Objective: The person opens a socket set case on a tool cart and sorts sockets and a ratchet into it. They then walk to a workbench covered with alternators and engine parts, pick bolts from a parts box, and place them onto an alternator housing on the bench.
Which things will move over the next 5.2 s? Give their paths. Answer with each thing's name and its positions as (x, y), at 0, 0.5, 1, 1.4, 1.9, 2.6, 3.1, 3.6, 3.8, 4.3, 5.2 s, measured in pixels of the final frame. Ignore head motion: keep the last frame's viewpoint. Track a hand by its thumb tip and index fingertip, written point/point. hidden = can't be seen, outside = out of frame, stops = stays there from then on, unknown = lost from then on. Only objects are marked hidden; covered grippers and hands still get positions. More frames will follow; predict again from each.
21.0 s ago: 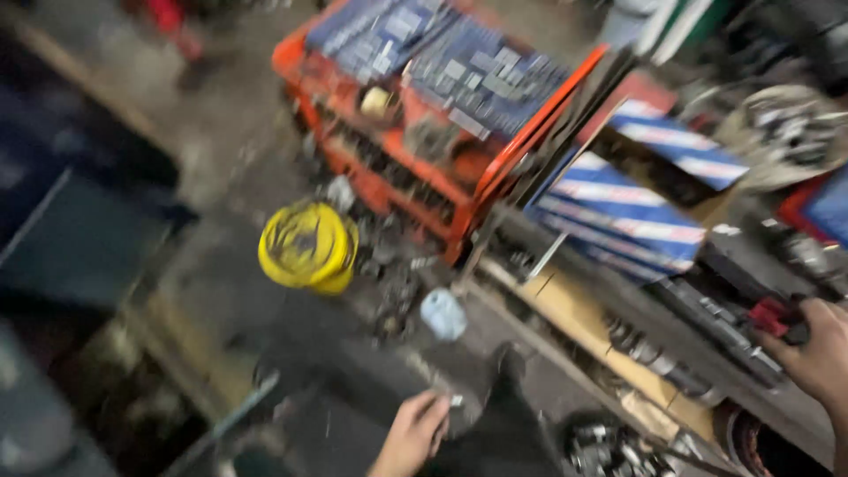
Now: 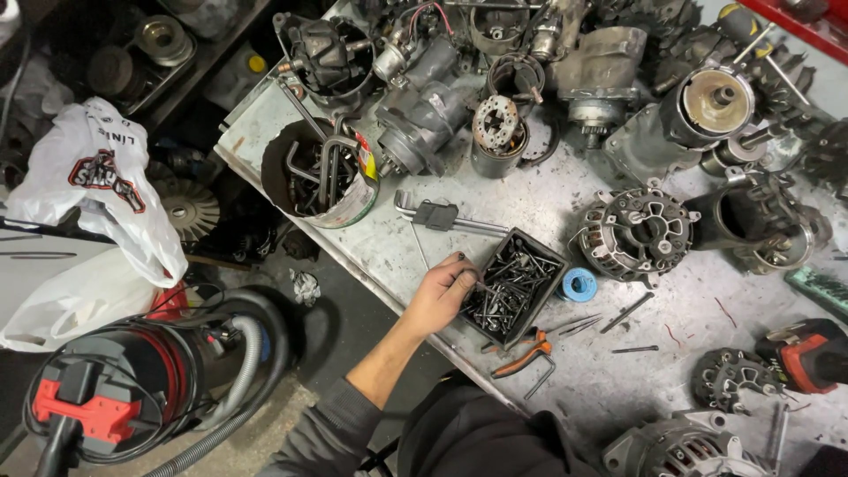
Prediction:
long steel bolt: (482, 286) (488, 264) (562, 316) (611, 363) (688, 416) outside outside hidden hidden hidden hidden
left hand: (476, 275)/(480, 280) (484, 270)/(490, 285) (562, 343)/(562, 353) (605, 379)/(606, 390) (669, 440)/(659, 423) (589, 402)/(609, 399) (585, 400)/(604, 396) (585, 398)/(604, 396) (583, 398)/(604, 396) (583, 401)/(605, 396) (593, 402)/(606, 397)

